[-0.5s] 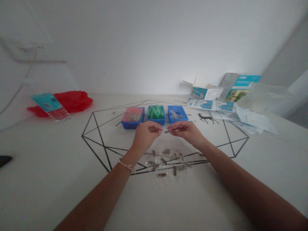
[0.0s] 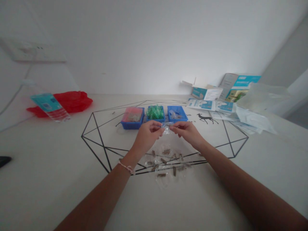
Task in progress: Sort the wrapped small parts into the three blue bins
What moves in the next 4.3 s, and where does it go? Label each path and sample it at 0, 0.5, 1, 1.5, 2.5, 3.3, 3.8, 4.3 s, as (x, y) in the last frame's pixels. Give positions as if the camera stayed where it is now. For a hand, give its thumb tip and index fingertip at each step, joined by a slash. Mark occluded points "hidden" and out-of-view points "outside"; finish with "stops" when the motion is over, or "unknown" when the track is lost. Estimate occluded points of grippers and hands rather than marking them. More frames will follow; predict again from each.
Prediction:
small part in clear wrapper: (166, 128) (175, 116) hidden hidden hidden hidden hidden hidden
small part in clear wrapper: hidden (168, 155) (161, 134) (165, 132) (167, 128) hidden hidden hidden
small part in clear wrapper: hidden hidden hidden hidden hidden (165, 138) (165, 132) (165, 129)
left hand: (166, 129)/(162, 126) (171, 154)/(168, 148) (164, 129)/(161, 130) (163, 133)/(162, 135) (166, 130)/(164, 131) (166, 135)/(163, 135) (164, 130)/(160, 133) (164, 131)/(161, 130)
right hand: (170, 127)/(172, 130) (180, 117)/(179, 115) (167, 135)/(166, 136) (169, 129)/(172, 133) (170, 126)/(171, 128) (169, 130)/(169, 133) (168, 134)/(169, 136) (170, 130)/(167, 127)

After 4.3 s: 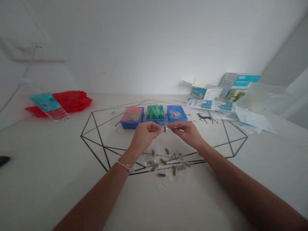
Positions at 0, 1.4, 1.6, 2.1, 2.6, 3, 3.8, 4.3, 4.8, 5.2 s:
small part in clear wrapper: (167, 151) (166, 143) (164, 135) (164, 131) (164, 130) (174, 120) hidden hidden hidden hidden
small part in clear wrapper: hidden (163, 157) (163, 157) (163, 157) (163, 157) (163, 157) (163, 151) (165, 133) (165, 134) (163, 131)
left hand: (163, 131)/(161, 130) (166, 141)/(168, 138) (163, 132)/(165, 131) (164, 131)/(162, 130) (163, 132)/(162, 128) (171, 143)/(166, 141) (167, 150)/(166, 148) (164, 135)/(161, 136) (164, 137)/(163, 140) (163, 132)/(160, 130)
right hand: (170, 129)/(167, 127) (167, 134)/(168, 138) (167, 137)/(168, 139) (168, 131)/(170, 135) (169, 131)/(166, 128) (175, 119)/(176, 124) (168, 131)/(169, 134) (167, 132)/(170, 135) (167, 130)/(169, 135) (167, 133)/(165, 129)

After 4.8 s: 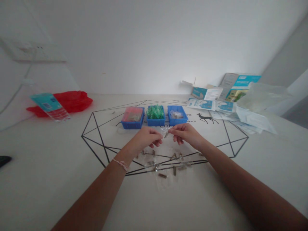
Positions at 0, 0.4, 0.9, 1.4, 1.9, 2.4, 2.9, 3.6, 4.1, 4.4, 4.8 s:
small part in clear wrapper: (166, 134) (164, 131) (167, 126) (175, 115) hidden hidden hidden hidden hidden hidden hidden
small part in clear wrapper: (174, 156) (174, 156) (174, 156) (173, 156) (170, 143) (166, 133) (165, 132) (165, 126) (177, 117) (176, 115) hidden
small part in clear wrapper: hidden hidden hidden hidden hidden (151, 163) (151, 163) (151, 163) (151, 163) (152, 162) (162, 137)
small part in clear wrapper: hidden hidden hidden hidden hidden (156, 168) (156, 168) (156, 168) (156, 168) (156, 163) (159, 141)
left hand: (165, 137)/(163, 140) (163, 132)/(161, 130) (164, 126)/(164, 129) (175, 154)/(172, 143) (170, 143)/(169, 138) (165, 131)/(162, 133) (163, 130)/(162, 133) (165, 131)/(162, 129) (163, 160)/(159, 150) (156, 160)/(156, 156) (163, 134)/(162, 133)
right hand: (167, 130)/(170, 135) (168, 133)/(166, 129) (170, 125)/(172, 127) (184, 116)/(183, 116) (171, 126)/(171, 129) (168, 130)/(170, 134) (167, 132)/(168, 136) (169, 129)/(166, 124) (181, 117)/(181, 117) (183, 117)/(181, 117) (167, 134)/(167, 136)

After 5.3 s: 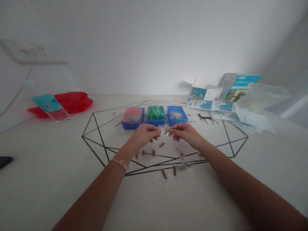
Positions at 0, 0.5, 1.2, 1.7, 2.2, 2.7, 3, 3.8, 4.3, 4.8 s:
small part in clear wrapper: (165, 131) (165, 129) (177, 116) hidden hidden hidden hidden hidden hidden hidden
small part in clear wrapper: (162, 145) (162, 145) (161, 144) (161, 144) (165, 133) (164, 127) (165, 126) (176, 115) hidden hidden
small part in clear wrapper: (154, 153) (154, 153) (154, 153) (154, 153) (154, 153) (154, 153) (154, 153) (153, 153) (161, 137) (164, 132)
left hand: (162, 131)/(161, 134) (164, 131)/(161, 130) (164, 147)/(160, 140) (163, 141)/(161, 139) (164, 135)/(161, 137) (161, 123)/(161, 126) (164, 130)/(160, 126) (156, 157)/(154, 147) (167, 136)/(161, 135) (163, 129)/(161, 135)
right hand: (168, 131)/(169, 133) (169, 132)/(167, 128) (178, 117)/(179, 118) (167, 134)/(167, 133) (168, 132)/(169, 134) (169, 131)/(167, 128) (170, 130)/(167, 126) (182, 117)/(184, 114) (166, 139)/(165, 139) (168, 133)/(168, 135)

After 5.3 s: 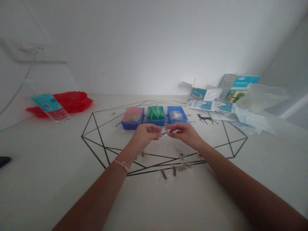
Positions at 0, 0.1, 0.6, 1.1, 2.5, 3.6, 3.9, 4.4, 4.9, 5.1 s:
small part in clear wrapper: (165, 132) (165, 132) (176, 118) hidden hidden hidden hidden hidden hidden hidden
small part in clear wrapper: (143, 154) (143, 154) (144, 155) (145, 155) (164, 131) (177, 116) hidden hidden hidden hidden
small part in clear wrapper: hidden hidden (147, 134) (147, 134) hidden (148, 134) (152, 133) (163, 136) (164, 132) (163, 133)
left hand: (165, 134)/(161, 131) (167, 131)/(162, 131) (144, 160)/(144, 150) (150, 156)/(147, 153) (163, 133)/(159, 130) (150, 137)/(154, 133) (153, 138)/(156, 132) (165, 136)/(160, 130) (164, 132)/(161, 133) (163, 129)/(161, 133)
right hand: (168, 134)/(167, 129) (167, 133)/(167, 130) (179, 118)/(181, 119) (170, 129)/(171, 117) (169, 133)/(166, 130) (182, 117)/(183, 116) (182, 120)/(180, 117) (165, 136)/(166, 138) (167, 133)/(170, 137) (166, 134)/(167, 137)

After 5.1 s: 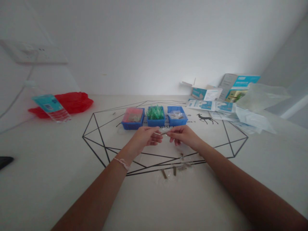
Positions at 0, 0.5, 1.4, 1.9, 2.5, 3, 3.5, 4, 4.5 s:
small part in clear wrapper: (164, 133) (163, 129) (175, 115) hidden hidden hidden hidden hidden hidden
small part in clear wrapper: hidden hidden (133, 155) (160, 143) (162, 132) (163, 132) (164, 127) (176, 118) (176, 115)
small part in clear wrapper: hidden hidden (121, 162) (121, 162) (121, 162) (121, 162) (121, 162) (121, 162) (126, 168)
left hand: (163, 129)/(161, 133) (164, 135)/(160, 129) (143, 154)/(143, 146) (164, 138)/(160, 135) (162, 133)/(160, 135) (162, 128)/(160, 131) (163, 133)/(161, 128) (147, 138)/(140, 136) (131, 156)/(131, 144)
right hand: (166, 134)/(168, 136) (168, 131)/(165, 128) (180, 117)/(179, 115) (165, 139)/(163, 140) (167, 131)/(168, 133) (169, 127)/(167, 130) (168, 129)/(167, 127) (179, 116)/(180, 117) (177, 123)/(177, 119)

